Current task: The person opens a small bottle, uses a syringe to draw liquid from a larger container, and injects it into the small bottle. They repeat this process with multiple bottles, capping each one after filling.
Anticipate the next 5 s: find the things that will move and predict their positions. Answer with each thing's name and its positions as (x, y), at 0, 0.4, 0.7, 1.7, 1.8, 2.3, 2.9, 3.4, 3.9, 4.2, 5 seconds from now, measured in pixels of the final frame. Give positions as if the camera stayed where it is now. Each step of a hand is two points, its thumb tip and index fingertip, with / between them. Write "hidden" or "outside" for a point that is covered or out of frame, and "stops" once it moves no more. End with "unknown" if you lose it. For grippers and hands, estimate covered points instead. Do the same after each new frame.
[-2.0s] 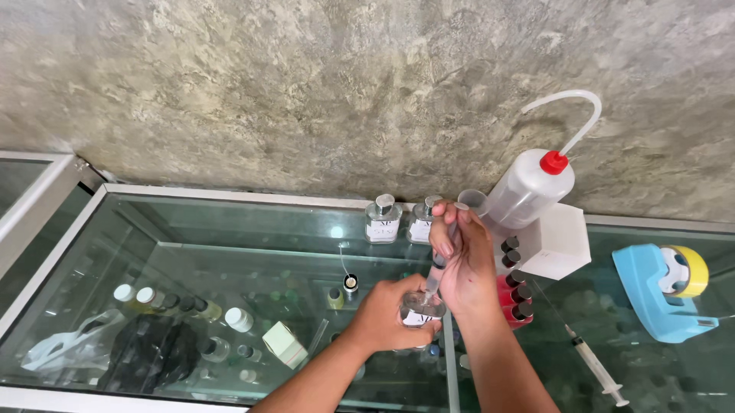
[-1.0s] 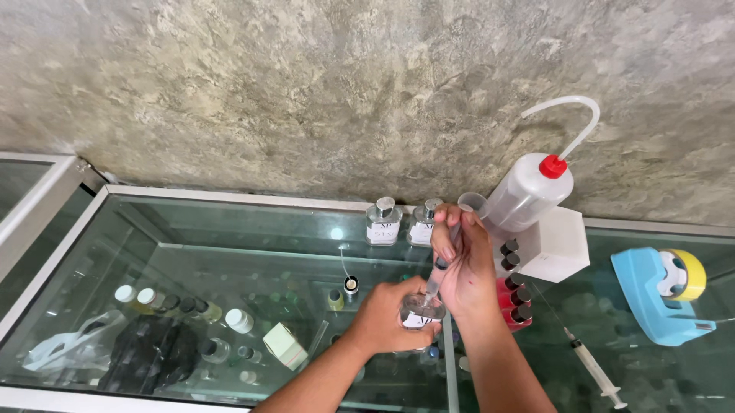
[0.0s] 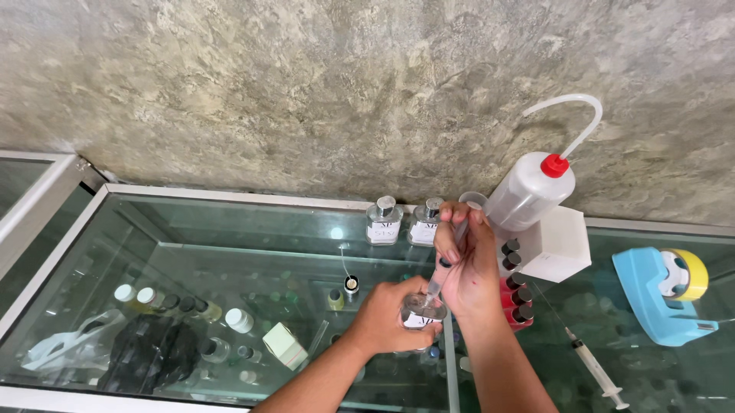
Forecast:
clear plastic syringe: (446, 262) (446, 263) (447, 264) (587, 281) (575, 314) (471, 358) stops
labelled glass perfume bottle: (423, 314) (423, 314) (422, 314) (417, 320) (413, 323) (406, 336) stops
silver spray pump cap with dip tube: (351, 285) (351, 285) (351, 285) (351, 285) (351, 285) (351, 285) (351, 285) (351, 285) (354, 310) (329, 333) (362, 333)
left hand: (433, 328)/(432, 306) (434, 327)/(432, 307) (433, 327)/(434, 308) (434, 333)/(429, 313) (429, 339)/(424, 316) (421, 356)/(417, 325) (395, 382)/(390, 316) (359, 304)/(334, 269) (355, 328)/(357, 309) (332, 356)/(333, 334) (370, 356)/(362, 335)
right hand: (475, 213)/(459, 224) (479, 213)/(460, 222) (485, 212)/(464, 221) (706, 292)/(693, 283) (666, 338)/(656, 337) (492, 397)/(490, 391) (480, 396)/(492, 378) (397, 371)/(437, 308) (399, 360)/(400, 329) stops

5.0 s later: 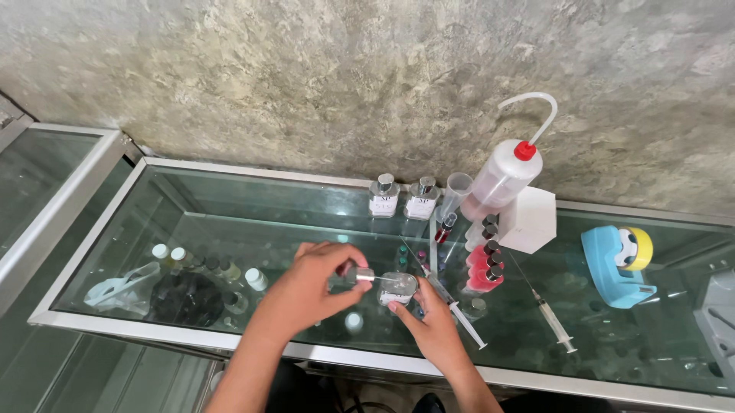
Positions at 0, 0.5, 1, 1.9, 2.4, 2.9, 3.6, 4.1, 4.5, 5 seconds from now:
silver spray pump cap with dip tube: (363, 275) (400, 280) stops
left hand: (368, 289)/(363, 273) (404, 294)/(412, 271) (418, 299)/(411, 274) (417, 293)/(414, 279) (401, 290)/(419, 276) (398, 284)/(408, 268) (410, 286)/(414, 269) (411, 287)/(417, 269) (393, 284)/(413, 280) (406, 290)/(410, 257)

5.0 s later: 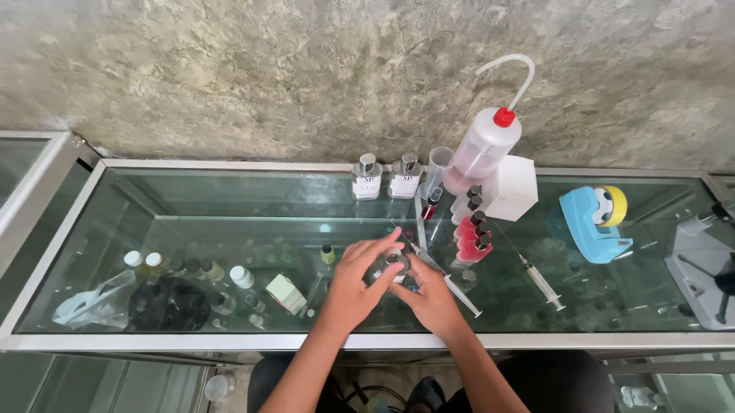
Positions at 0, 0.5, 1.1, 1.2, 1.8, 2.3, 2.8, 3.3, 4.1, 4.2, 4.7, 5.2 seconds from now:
left hand: (399, 266)/(401, 232) (386, 277)/(411, 273) (409, 250)/(406, 240) (402, 252)/(388, 242) (407, 258)/(405, 250) (430, 266)/(415, 262) (404, 253)/(395, 250) (398, 265)/(412, 243) (385, 260)/(406, 256) (381, 265)/(404, 263) (406, 257)/(403, 253) (399, 259)/(398, 245)
right hand: (385, 283)/(385, 259) (390, 283)/(388, 259) (391, 281)/(389, 252) (390, 278)/(388, 262) (390, 277)/(389, 247) (402, 284)/(394, 272) (392, 280)/(389, 261) (390, 279)/(387, 257) (389, 278)/(386, 264) (388, 278)/(387, 260) (389, 275)/(390, 244) (384, 277)/(385, 255)

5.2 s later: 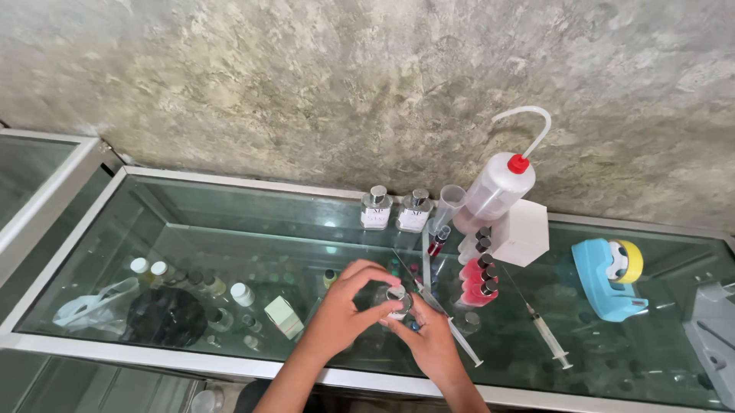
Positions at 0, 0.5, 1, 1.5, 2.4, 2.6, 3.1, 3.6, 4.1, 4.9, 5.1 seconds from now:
labelled glass perfume bottle: (393, 305) (391, 305) (395, 305) (393, 306) (392, 305) (393, 304) (395, 306) (393, 306) (392, 307) (333, 235) (333, 216)
silver spray pump cap with dip tube: (396, 294) (394, 295) (396, 296) (395, 294) (395, 295) (395, 294) (397, 297) (395, 297) (395, 298) (334, 220) (333, 198)
left hand: (400, 302)/(400, 287) (407, 303)/(404, 295) (391, 296)/(409, 280) (400, 302)/(406, 280) (397, 291)/(406, 292) (406, 299)/(408, 278) (385, 291)/(408, 285) (400, 301)/(416, 277) (398, 317)/(411, 287) (330, 238)/(339, 210) (331, 217)/(338, 190)

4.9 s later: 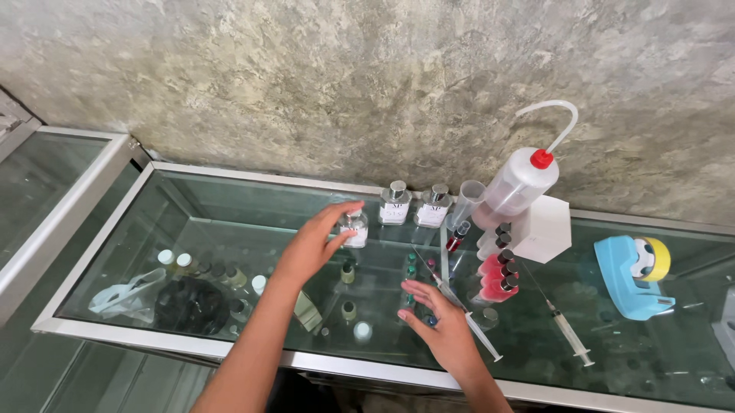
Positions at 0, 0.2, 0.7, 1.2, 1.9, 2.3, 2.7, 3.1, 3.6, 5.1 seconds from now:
clear plastic syringe: (466, 315) (466, 315) (466, 315) (466, 315) (466, 315) (466, 315) (451, 300) (462, 314) (471, 315) (449, 228)
labelled glass perfume bottle: (354, 229) (353, 211) (356, 203) stops
silver spray pump cap with dip tube: (355, 215) (353, 193) (357, 185) stops
clear plastic graduated cylinder: (464, 205) (464, 205) (464, 205) (464, 205) (467, 199) (466, 154) (388, 263) (394, 297) (395, 300) (407, 286)
left hand: (351, 232)/(360, 205) (352, 212)/(359, 185) (349, 216)/(297, 172) (449, 214)/(458, 203) (475, 204)/(470, 199) (461, 166)/(457, 158) (397, 270)/(375, 218) (409, 301)/(407, 266) (409, 306)/(407, 284) (426, 296)/(420, 273)
right hand: (401, 312)/(405, 284) (400, 312)/(404, 285) (401, 313)/(404, 287) (402, 314)/(403, 292) (403, 311)/(402, 290) (403, 311)/(403, 290) (447, 324)/(448, 307) (463, 332)/(464, 307) (474, 331)/(482, 321) (497, 171)/(473, 223)

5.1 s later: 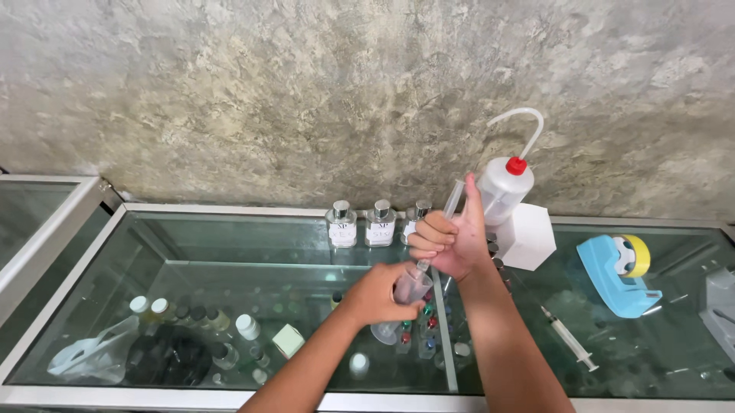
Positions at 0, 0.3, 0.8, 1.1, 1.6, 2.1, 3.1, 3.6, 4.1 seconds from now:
clear plastic syringe: (436, 239) (434, 242) (430, 248) (431, 249) (430, 248) (431, 248) (434, 250) (434, 251) (421, 242)
left hand: (421, 311)/(412, 289) (420, 297)/(404, 288) (420, 295)/(398, 288) (421, 297)/(399, 288) (419, 295)/(400, 286) (420, 293)/(404, 284) (421, 300)/(402, 291) (422, 295)/(400, 291) (416, 291)/(396, 289)
right hand: (476, 178)/(459, 231) (467, 186)/(452, 235) (462, 192)/(447, 241) (465, 193)/(448, 242) (466, 194)/(448, 242) (467, 193)/(449, 241) (463, 199)/(454, 245) (460, 201)/(450, 244) (446, 188)/(440, 232)

